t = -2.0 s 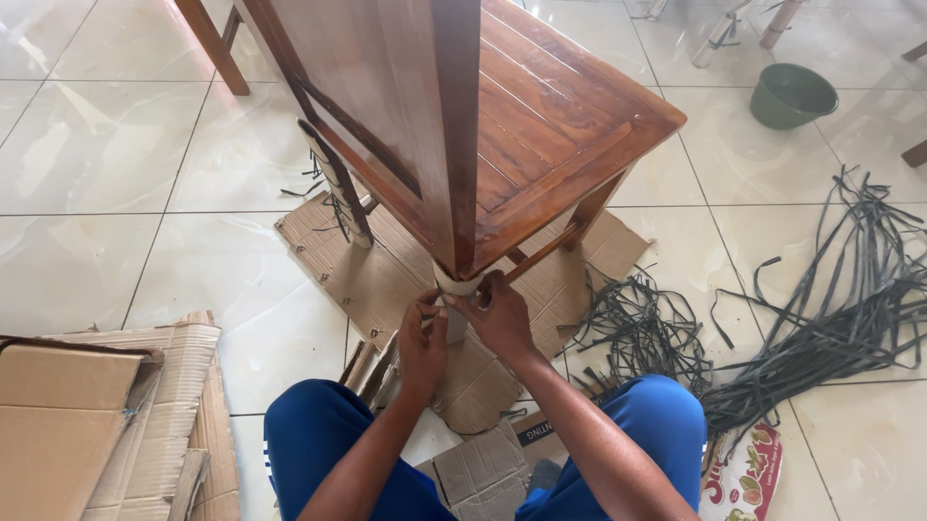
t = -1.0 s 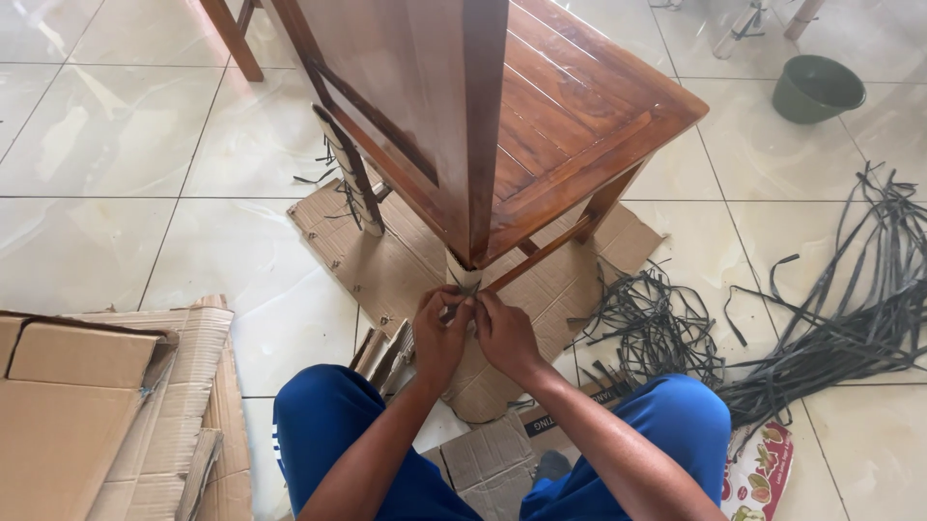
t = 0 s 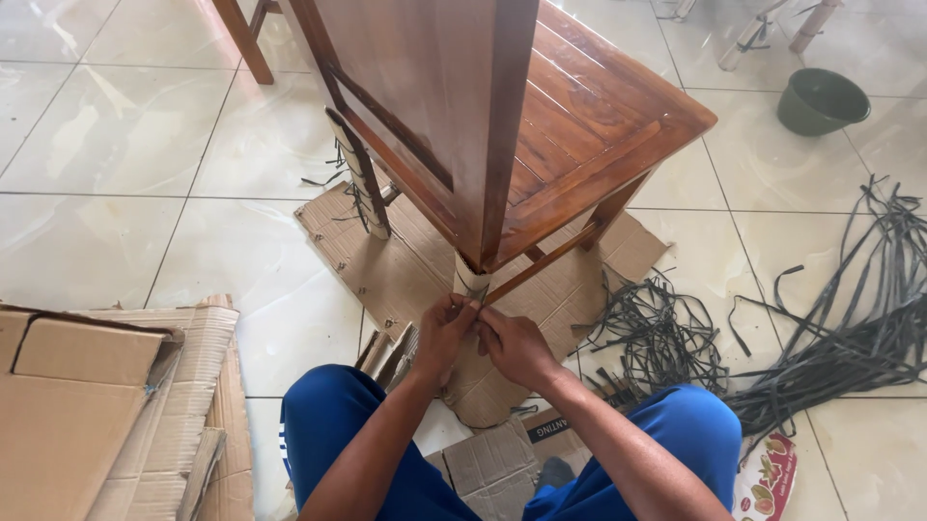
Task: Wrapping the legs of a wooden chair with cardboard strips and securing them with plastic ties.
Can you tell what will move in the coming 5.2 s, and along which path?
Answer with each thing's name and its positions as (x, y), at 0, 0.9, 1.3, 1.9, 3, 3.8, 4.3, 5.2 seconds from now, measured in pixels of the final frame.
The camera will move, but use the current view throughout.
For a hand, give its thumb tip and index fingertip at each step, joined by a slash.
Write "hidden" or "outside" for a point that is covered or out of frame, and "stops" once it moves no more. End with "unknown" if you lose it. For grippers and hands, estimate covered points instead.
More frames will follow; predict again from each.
left hand: (475, 302)/(477, 308) (480, 320)/(479, 317) (471, 313)/(470, 306) (470, 308)/(469, 303) (462, 290)/(464, 295) (462, 294)/(468, 295) (464, 303)/(461, 290) (454, 298)/(461, 287)
right hand: (483, 327)/(473, 319) (471, 298)/(478, 295) (475, 299)/(475, 292) (477, 305)/(469, 295) (481, 306)/(481, 299) (478, 306)/(474, 292) (479, 304)/(477, 295) (490, 296)/(490, 292)

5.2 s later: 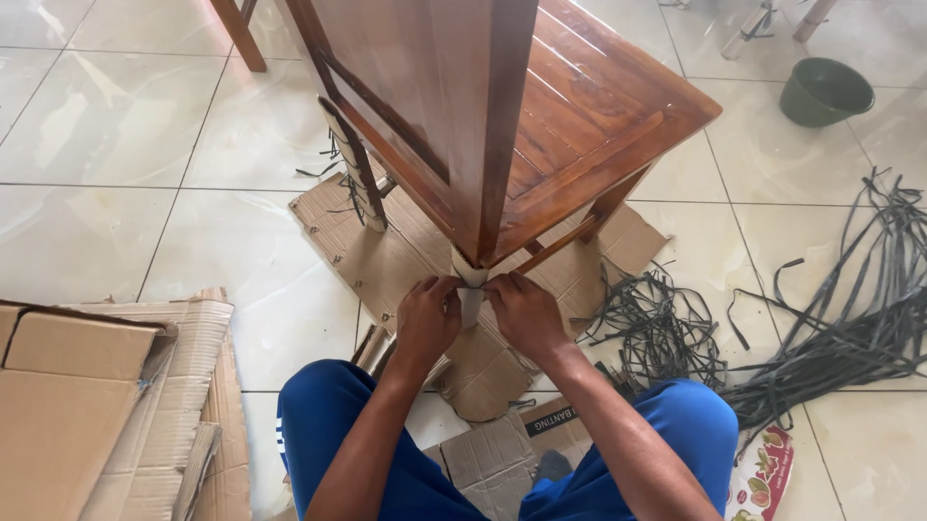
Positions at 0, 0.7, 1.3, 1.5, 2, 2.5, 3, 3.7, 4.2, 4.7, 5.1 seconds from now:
right hand: (490, 294)/(490, 289) (489, 297)/(490, 291) (477, 302)/(469, 290) (478, 303)/(470, 288) (477, 301)/(474, 287) (475, 299)/(475, 286) (477, 289)/(483, 287) (475, 296)/(473, 283) stops

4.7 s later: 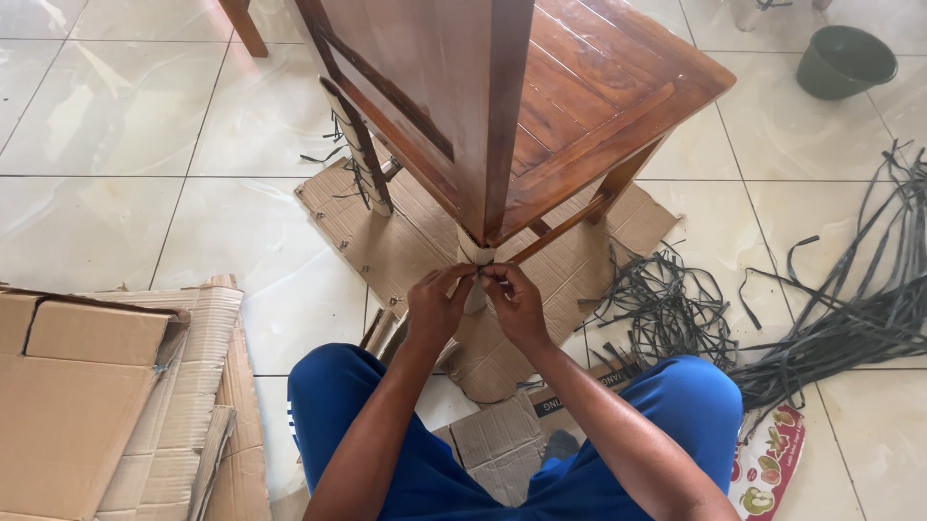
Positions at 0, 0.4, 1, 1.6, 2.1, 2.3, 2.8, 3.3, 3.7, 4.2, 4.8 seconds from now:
black plastic tie: hidden hidden hidden hidden hidden hidden hidden hidden hidden (626, 304) (598, 280)
left hand: (471, 277)/(472, 266) (474, 276)/(475, 265) (475, 275)/(473, 265) (472, 271)/(470, 264) (475, 272)/(469, 261) (480, 270)/(466, 263) (472, 279)/(459, 272) (465, 372)/(460, 358) (517, 367)/(515, 351) (527, 363)/(526, 347) (543, 341)/(542, 325)
right hand: (485, 279)/(483, 272) (485, 281)/(482, 273) (491, 287)/(489, 282) (490, 290)/(491, 286) (496, 285)/(498, 281) (497, 288)/(498, 284) (481, 340)/(486, 333) (517, 367)/(514, 352) (576, 363)/(580, 351) (621, 319)/(632, 300) (606, 292)/(602, 286)

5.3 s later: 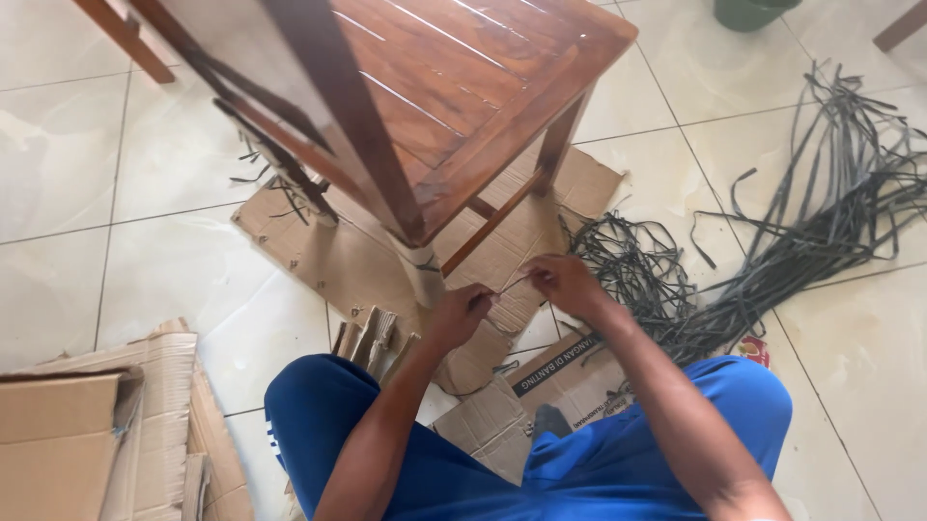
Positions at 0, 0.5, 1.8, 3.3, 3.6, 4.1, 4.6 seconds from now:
black plastic tie: (508, 287) (465, 289) (411, 270) (417, 300) (417, 310) (423, 303) (424, 301)
left hand: (489, 299)/(493, 294) (460, 294)/(459, 291) (384, 273)/(384, 269) (414, 295)/(415, 300) (418, 296)/(422, 302) stops
right hand: (529, 282)/(522, 271) (470, 298)/(464, 286) (435, 261)/(437, 262) (423, 314)/(424, 313) (427, 325)/(423, 319) (429, 311)/(429, 292) (434, 304)/(431, 293)

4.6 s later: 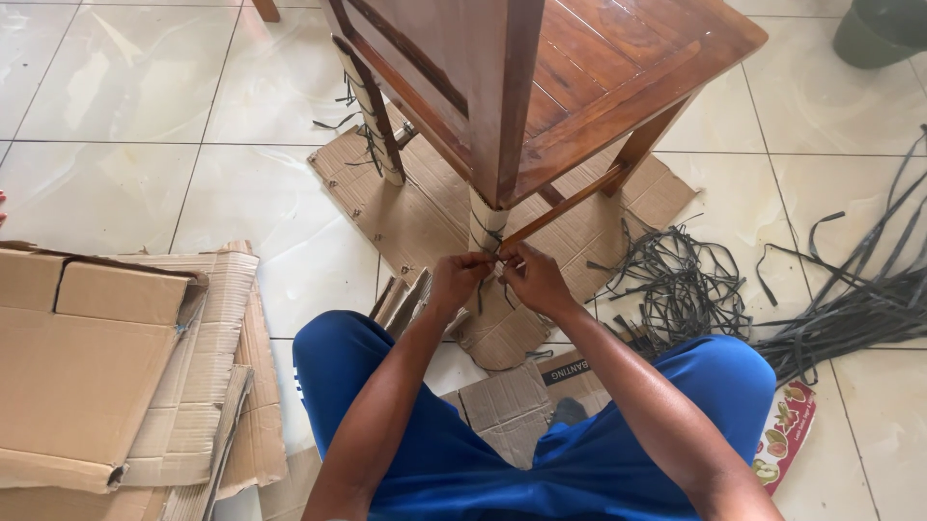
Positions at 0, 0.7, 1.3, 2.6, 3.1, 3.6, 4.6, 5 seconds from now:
left hand: (490, 264)/(492, 261) (485, 270)/(485, 268) (477, 247)/(485, 259) (484, 271)/(484, 265) (472, 260)/(473, 259) (471, 253)/(480, 244) (465, 258)/(477, 251) (474, 257)/(482, 258)
right hand: (505, 267)/(503, 257) (500, 268)/(493, 260) (495, 262)/(499, 262) (499, 267)/(495, 260) (510, 251)/(514, 247) (521, 253)/(512, 243) (519, 257)/(517, 249) (508, 267)/(505, 261)

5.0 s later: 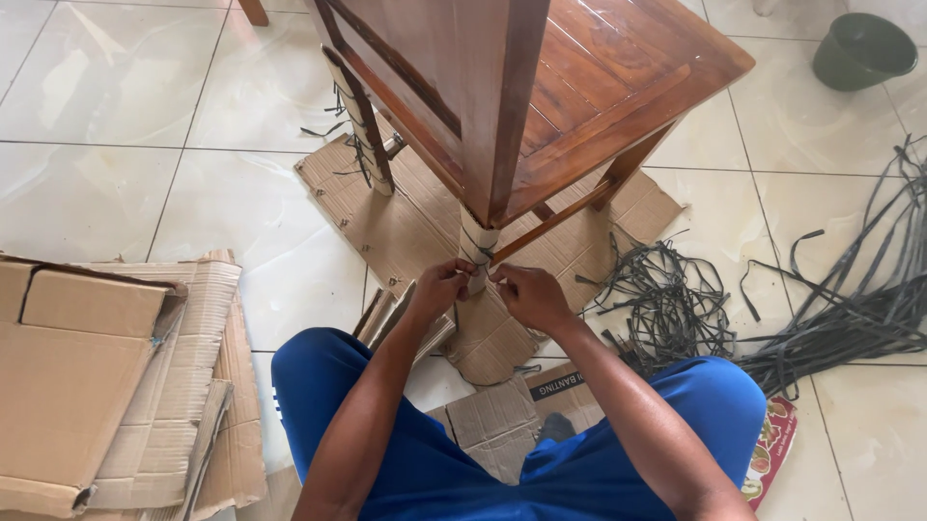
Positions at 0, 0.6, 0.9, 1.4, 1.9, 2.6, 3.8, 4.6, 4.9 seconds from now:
left hand: (465, 275)/(473, 275) (477, 285)/(481, 279) (477, 289)/(482, 283) (478, 294)/(481, 290) (482, 298)/(482, 292) (470, 283)/(466, 285) (473, 280)/(477, 285) (472, 283)/(472, 283) (478, 287)/(473, 279)
right hand: (500, 286)/(496, 279) (485, 297)/(485, 292) (486, 299)/(486, 293) (475, 280)/(490, 281) (481, 280)/(488, 280) (482, 288)/(480, 279) stops

